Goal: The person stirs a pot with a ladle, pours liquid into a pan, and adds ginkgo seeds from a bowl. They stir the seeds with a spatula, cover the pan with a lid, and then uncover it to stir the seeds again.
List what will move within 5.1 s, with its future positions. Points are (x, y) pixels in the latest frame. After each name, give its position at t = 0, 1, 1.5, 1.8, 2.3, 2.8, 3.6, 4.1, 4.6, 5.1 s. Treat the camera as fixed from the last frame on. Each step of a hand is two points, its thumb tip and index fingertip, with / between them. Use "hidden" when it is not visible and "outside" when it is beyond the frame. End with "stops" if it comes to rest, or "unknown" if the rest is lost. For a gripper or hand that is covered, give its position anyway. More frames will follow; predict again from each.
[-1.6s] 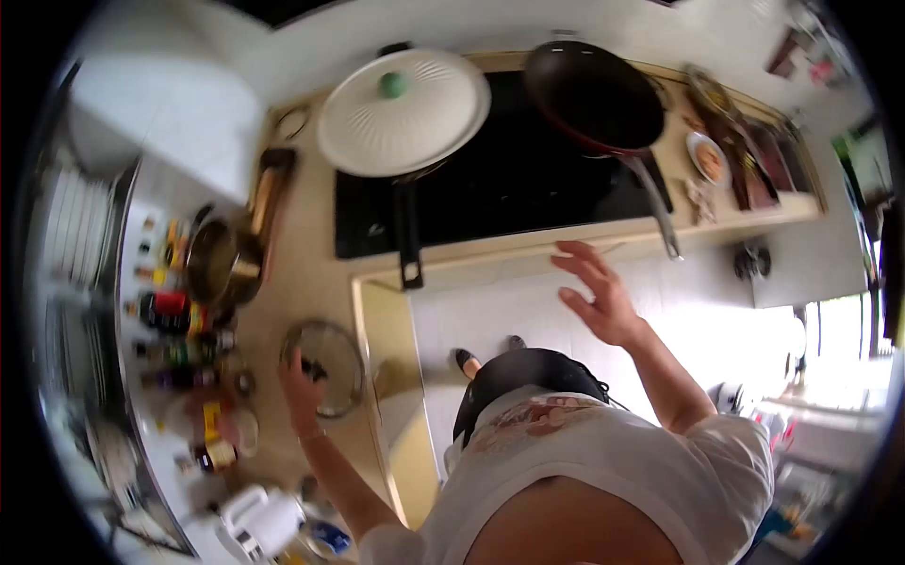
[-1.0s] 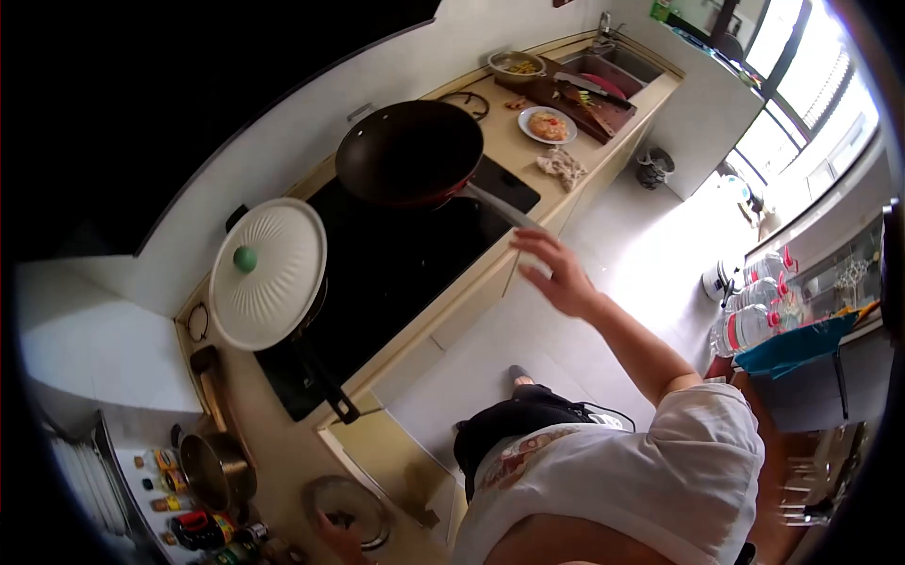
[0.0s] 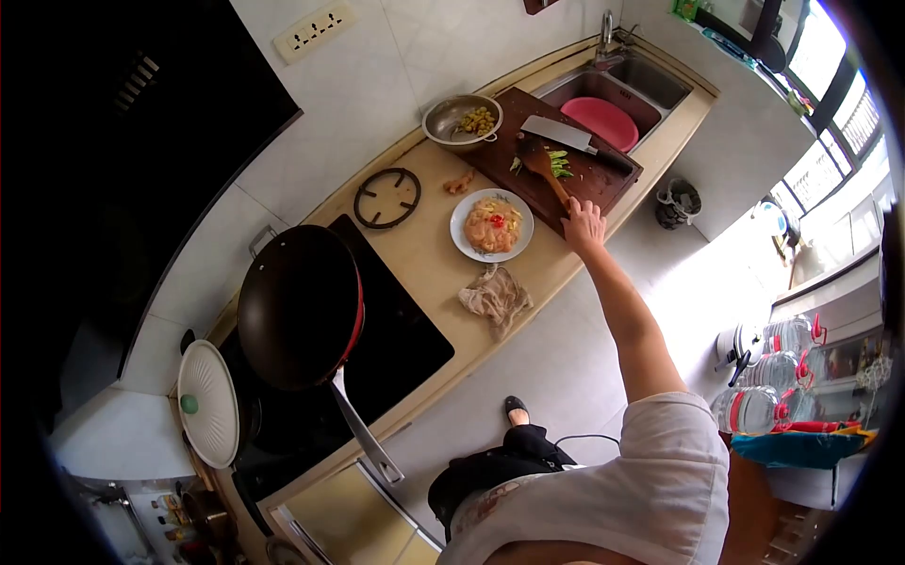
wooden spatula: (552, 178) (573, 166) (311, 362) (228, 562) outside outside outside outside stops
left hand: (310, 564)/outside (329, 564)/(321, 560) (326, 563)/(312, 559) outside/(287, 561) outside outside outside outside stops
right hand: (564, 220)/(572, 198) (594, 198)/(582, 192) (441, 390)/(417, 352) (295, 561)/(267, 553) outside (212, 533)/(202, 517) (187, 526)/(189, 524) (215, 527)/(207, 529) (186, 529)/(186, 528) (182, 523)/(185, 523)

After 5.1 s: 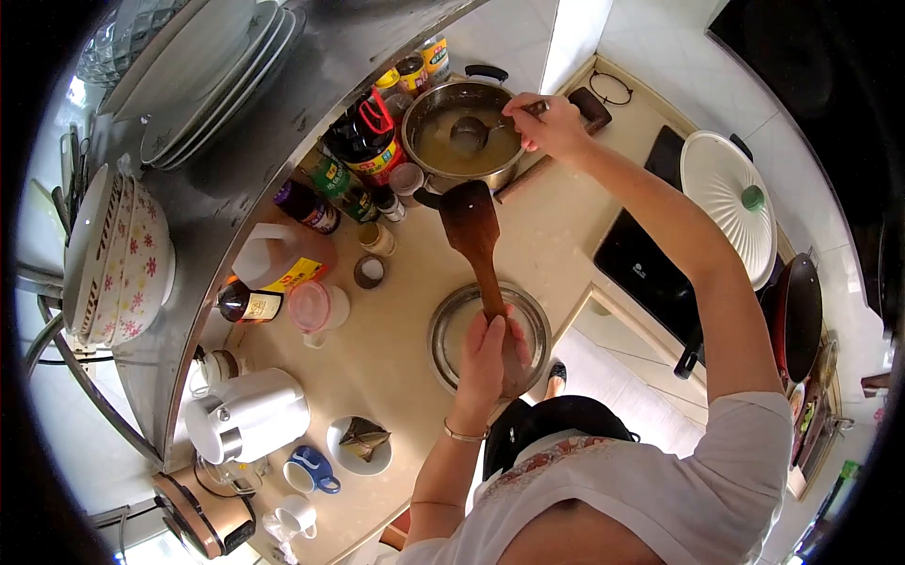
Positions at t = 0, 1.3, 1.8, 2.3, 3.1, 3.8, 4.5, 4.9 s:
wooden spatula: (486, 280) (491, 216) (550, 204) (723, 278) (794, 355) (791, 359) (787, 366) (792, 371)
metal ladle: (498, 124) (526, 76) (641, 114) (823, 238) (838, 365) (819, 379) (817, 375) (834, 376)
left hand: (499, 319)/(513, 313) (503, 234)/(513, 234) (556, 224)/(566, 225) (725, 283)/(726, 291) (794, 359)/(791, 366) (793, 358)/(787, 367) (787, 368)/(783, 375) (793, 374)/(789, 380)
right hand: (515, 112)/(508, 115) (570, 44)/(556, 54) (699, 87)/(681, 97) (861, 238)/(848, 234) (854, 375)/(849, 372) (811, 393)/(815, 390) (822, 392)/(822, 385) (846, 397)/(842, 390)

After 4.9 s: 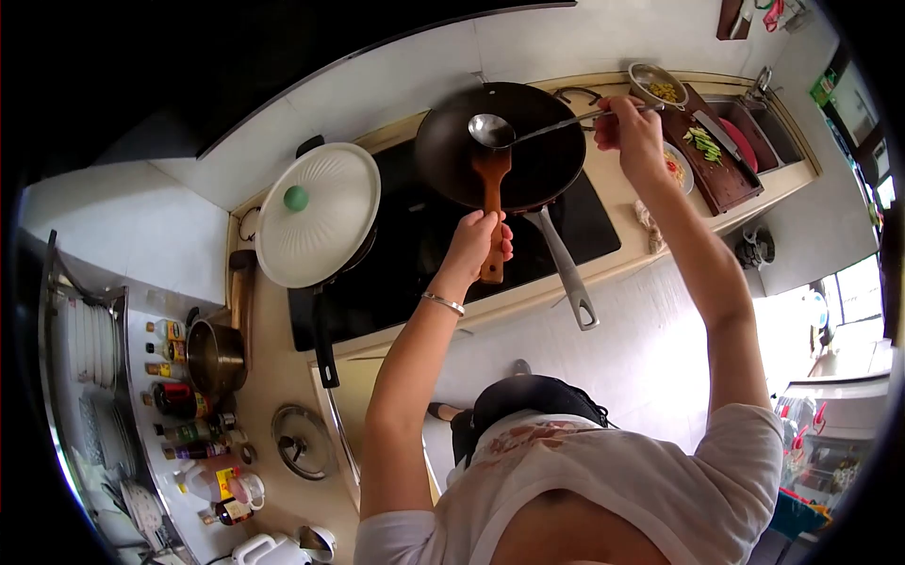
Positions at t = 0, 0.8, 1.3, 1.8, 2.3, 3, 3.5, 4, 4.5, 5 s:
wooden spatula: (492, 212) (244, 352) (200, 415) (207, 422) (209, 440) (247, 340) (520, 201) (558, 184) (568, 166) (574, 163)
glass pot lid with black knob: (301, 442) (301, 442) (301, 442) (301, 442) (301, 442) (301, 442) (301, 442) (301, 442) (301, 440) (209, 409)
metal ladle: (552, 126) (196, 259) (150, 360) (167, 351) (208, 367) hidden hidden hidden hidden hidden
left hand: (495, 212)/(506, 219) (244, 354)/(257, 348) (200, 416)/(206, 410) (210, 426)/(215, 420) (213, 447)/(219, 440) (243, 357)/(262, 351) (517, 202)/(532, 203) (431, 362)/(431, 355) (300, 450)/(280, 430) (203, 413)/(183, 405)
right hand: (614, 100)/(599, 106) (182, 192)/(190, 202) (129, 326)/(135, 330) (161, 329)/(164, 332) (207, 369)/(205, 366) (315, 388)/(312, 387) (526, 249)/(520, 257) (585, 208)/(582, 212) (595, 181)/(594, 187) (597, 176)/(595, 176)

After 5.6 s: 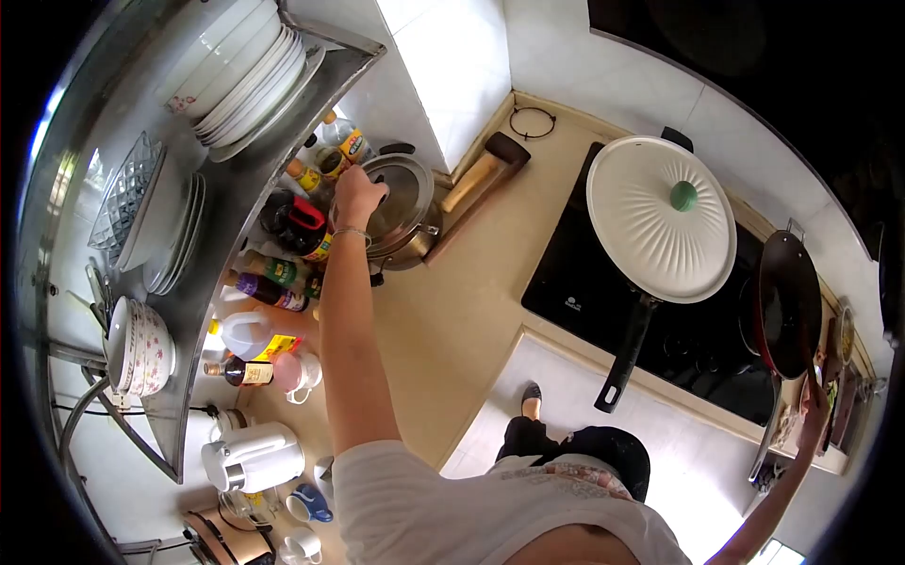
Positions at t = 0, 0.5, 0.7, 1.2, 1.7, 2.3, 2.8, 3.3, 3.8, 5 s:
wooden spatula: (809, 364) (806, 357) (805, 358) (808, 380) (809, 392) (816, 394) (826, 396) (821, 392) stops
glass pot lid with black knob: (385, 202) (393, 194) (400, 214) stops
left hand: (382, 185)/(364, 179) (386, 193)/(367, 172) (398, 184)/(374, 165) (709, 375)/(727, 373) (712, 372)/(718, 354) (722, 369)/(719, 347) (810, 436)/(801, 423) (815, 403)/(814, 404) stops
right hand: (812, 394)/(812, 384) (809, 396)/(809, 387) (806, 400)/(810, 385) (805, 415)/(807, 399) (799, 419)/(807, 397) (806, 419)/(813, 401) (815, 419)/(822, 402) (814, 424)/(821, 409) (834, 392)/(834, 384) (845, 359)/(843, 362)

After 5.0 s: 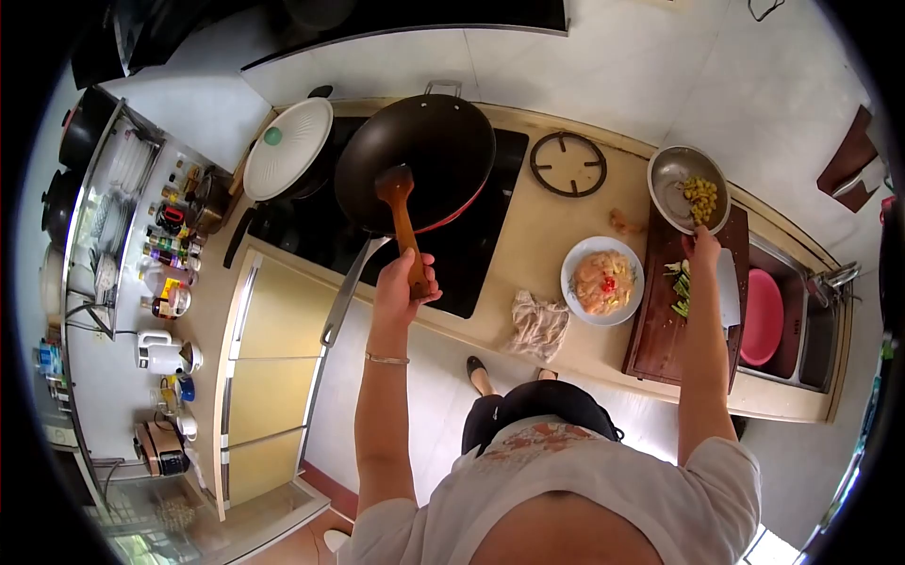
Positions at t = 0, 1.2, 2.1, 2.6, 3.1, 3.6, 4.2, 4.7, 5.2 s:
wooden spatula: (404, 232) (366, 229) (346, 233) (347, 232) (349, 238) (350, 248) (357, 249) (372, 252) (394, 247)
steel bowl: (689, 188) (604, 196) (402, 147) (388, 139) (400, 123) (373, 139) (387, 152) (638, 158) (693, 212)
yellow ginkgo seeds: (700, 198) (583, 215) (430, 163) (426, 194) stops
left hand: (408, 249)/(428, 260) (358, 242)/(370, 262) (344, 239)/(351, 255) (344, 236)/(350, 254) (346, 243)/(352, 261) (346, 255)/(357, 268) (350, 258)/(363, 270) (360, 261)/(373, 274) (386, 252)/(400, 262)
right hand: (698, 224)/(696, 229) (653, 189)/(665, 183) (397, 134)/(399, 116) (380, 149)/(374, 131) (404, 129)/(400, 117) (393, 145)/(390, 140) (425, 151)/(427, 137) (663, 205)/(659, 204) (698, 241)/(697, 248)

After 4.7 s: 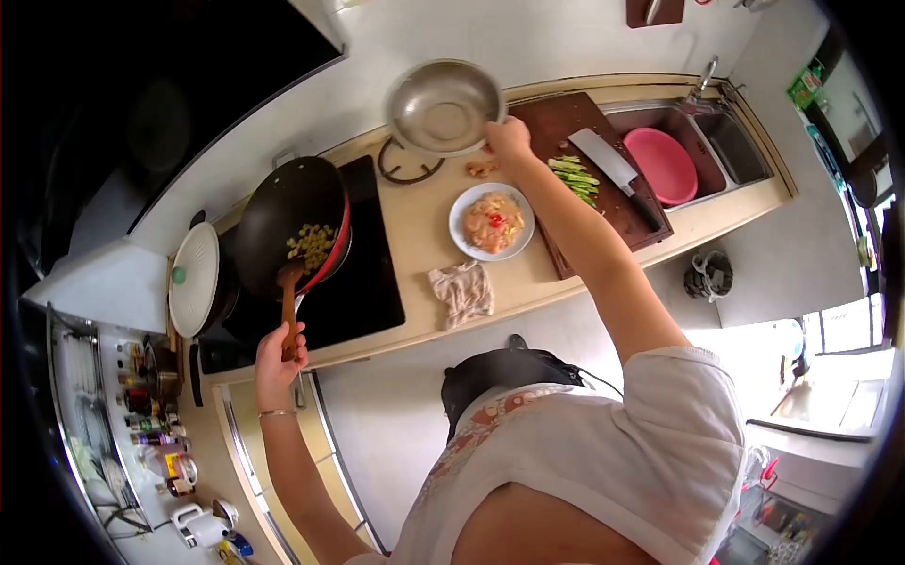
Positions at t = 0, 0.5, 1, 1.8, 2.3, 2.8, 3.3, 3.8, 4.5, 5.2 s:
wooden spatula: (288, 308) (301, 293) (302, 286) (296, 274) (268, 268) (254, 295) (258, 319) (285, 320) (271, 311) (277, 312)
steel bowl: (445, 107) (530, 119) stops
yellow ginkgo seeds: (311, 244) (311, 244) (311, 244) (306, 245) (291, 237) (270, 242) hidden hidden hidden hidden
white ribbed lid with green knob: (194, 280) (194, 280) (194, 280) (194, 280) (194, 280) (193, 284) (225, 238) (279, 236) (272, 235) (181, 297)
left hand: (283, 321)/(299, 326) (297, 300)/(313, 303) (306, 288)/(321, 287) (270, 390)/(272, 385) (174, 318)/(166, 305) (189, 269)/(186, 255) (221, 213)/(219, 197) (278, 208)/(279, 202) (273, 208)/(272, 183) (186, 356)/(179, 336)
right hand: (487, 127)/(486, 129) (550, 138)/(554, 144) (334, 324)/(328, 268) (301, 277)/(306, 268) (273, 279)/(278, 260) (262, 320)/(271, 303) (266, 340)/(263, 318) (297, 342)/(290, 323) (285, 335)/(278, 315) (286, 333)/(287, 316)

